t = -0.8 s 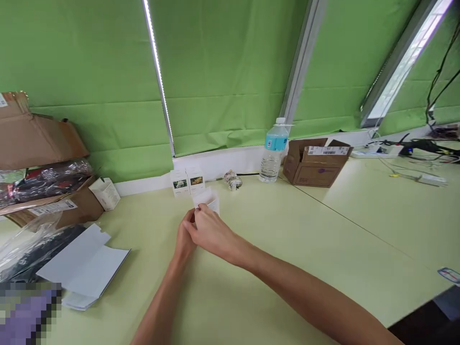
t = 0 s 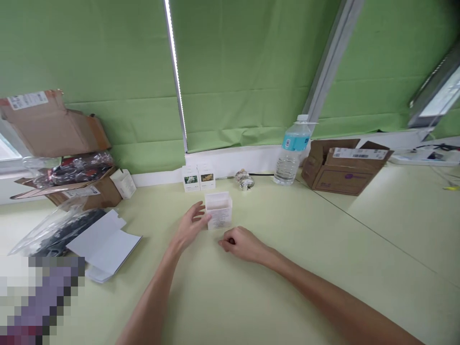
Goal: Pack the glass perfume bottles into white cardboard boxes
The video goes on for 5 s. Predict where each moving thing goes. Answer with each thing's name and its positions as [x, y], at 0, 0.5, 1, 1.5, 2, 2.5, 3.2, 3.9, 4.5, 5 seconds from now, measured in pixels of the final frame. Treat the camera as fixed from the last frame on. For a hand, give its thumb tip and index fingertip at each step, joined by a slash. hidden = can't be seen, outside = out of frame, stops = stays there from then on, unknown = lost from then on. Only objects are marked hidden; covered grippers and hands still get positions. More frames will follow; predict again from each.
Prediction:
white folding cardboard insert: [105, 245] [105, 245] [105, 245] [105, 243] [124, 227] [183, 227] [204, 235] [206, 245] [210, 248] [212, 249]
left hand: [208, 214]/[207, 203] [155, 219]/[158, 216] [92, 241]/[66, 233] [89, 242]/[91, 237] [104, 224]/[102, 219] [160, 234]/[153, 224] [196, 259]/[201, 239] [195, 242]/[195, 226] [202, 255]/[203, 239] [203, 257]/[206, 245]

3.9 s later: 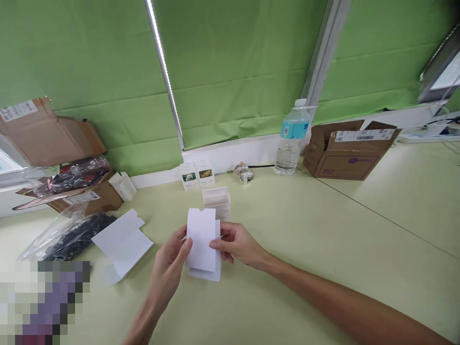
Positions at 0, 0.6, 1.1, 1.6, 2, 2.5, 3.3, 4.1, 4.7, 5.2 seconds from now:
white folding cardboard insert: [203, 243] [208, 245] [210, 246] [223, 201] [223, 178] [219, 184] [216, 188] [215, 193] stops
left hand: [192, 241]/[192, 225] [200, 253]/[202, 237] [201, 255]/[204, 242] [197, 221]/[194, 204] [217, 207]/[214, 194] [215, 209]/[207, 200] [213, 207]/[207, 204] [214, 209]/[202, 193] [216, 212]/[211, 201] [215, 213]/[211, 201]
right hand: [212, 244]/[208, 240] [219, 251]/[214, 237] [222, 252]/[217, 241] [235, 204]/[229, 198] [233, 178]/[229, 176] [231, 184]/[227, 180] [227, 179]/[223, 176] [224, 197]/[222, 199] [226, 196]/[228, 204] [227, 197]/[227, 202]

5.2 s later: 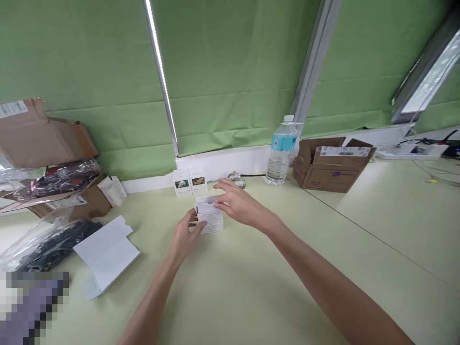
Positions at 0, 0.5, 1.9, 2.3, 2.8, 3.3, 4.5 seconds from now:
white printed perfume box: [210, 218] [210, 217] [198, 205] stops
round glass perfume bottle: [238, 181] [238, 181] [238, 183] [241, 198] [238, 228] [237, 229] [234, 228]
small silver bottle cap: hidden hidden [238, 191] [242, 207] [243, 238] stops
left hand: [205, 222]/[202, 209] [206, 224]/[202, 211] [196, 218]/[185, 208] [199, 222]/[190, 210] [225, 240]/[223, 229] [237, 234]/[234, 227] [235, 232]/[232, 226]
right hand: [217, 207]/[217, 212] [216, 213]/[216, 215] [243, 188]/[241, 185] [248, 202]/[245, 197] [247, 233]/[241, 222] [258, 218]/[252, 216] [238, 216]/[233, 217]

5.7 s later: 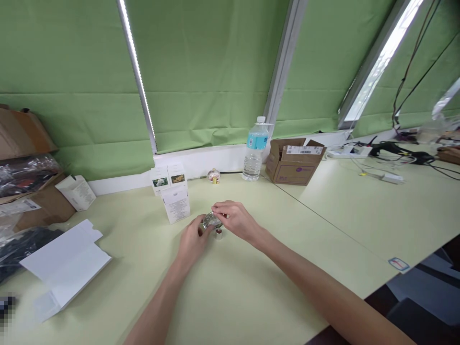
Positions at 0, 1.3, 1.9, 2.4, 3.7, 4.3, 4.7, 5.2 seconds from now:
white printed perfume box: [176, 205] [176, 205] [176, 205] [176, 205] [178, 206] [178, 216] stops
round glass perfume bottle: [211, 222] [212, 220] [212, 221] [211, 221] [212, 223] [191, 202] [173, 196] [173, 202]
small silver bottle cap: [218, 233] [217, 231] [216, 206] [213, 210] [213, 212] [206, 189] [183, 190] [177, 191]
left hand: [212, 226]/[210, 220] [212, 227]/[211, 221] [212, 226]/[210, 219] [212, 226]/[211, 220] [169, 207]/[168, 197] [167, 213]/[170, 208] [168, 212]/[170, 209] [170, 214]/[168, 200]
right hand: [216, 212]/[213, 220] [219, 235]/[216, 233] [217, 207]/[214, 204] [214, 210]/[212, 212] [215, 225]/[216, 220] [198, 203]/[200, 198] [178, 199]/[181, 194] [180, 202]/[179, 200]

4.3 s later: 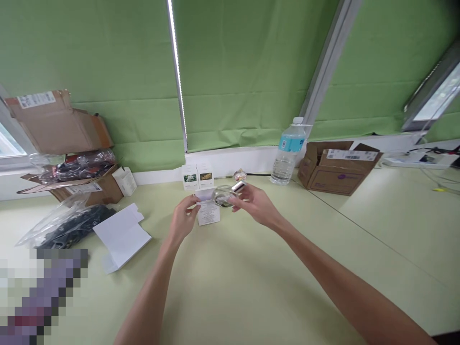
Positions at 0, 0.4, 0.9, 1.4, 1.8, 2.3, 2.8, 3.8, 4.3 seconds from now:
round glass perfume bottle: [224, 198] [206, 191] [206, 196] [206, 197] [206, 198] hidden hidden hidden hidden
small silver bottle cap: [238, 188] [215, 187] [210, 187] [208, 190] [209, 197] hidden hidden hidden hidden
right hand: [231, 200]/[232, 195] [211, 194]/[212, 191] [212, 197]/[211, 195] [208, 197]/[210, 200] [209, 189]/[214, 202] [207, 194]/[217, 205] [207, 198]/[215, 204] [216, 191]/[218, 202] [218, 197]/[217, 200]

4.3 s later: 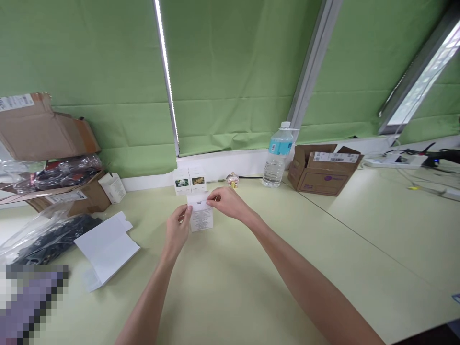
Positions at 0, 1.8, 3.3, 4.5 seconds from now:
left hand: [192, 209]/[195, 208] [194, 209]/[195, 204] [196, 218]/[191, 203] [194, 221]/[191, 211]
right hand: [209, 202]/[209, 205] [208, 207]/[204, 203] [210, 211]/[207, 205] [202, 223]/[200, 215]

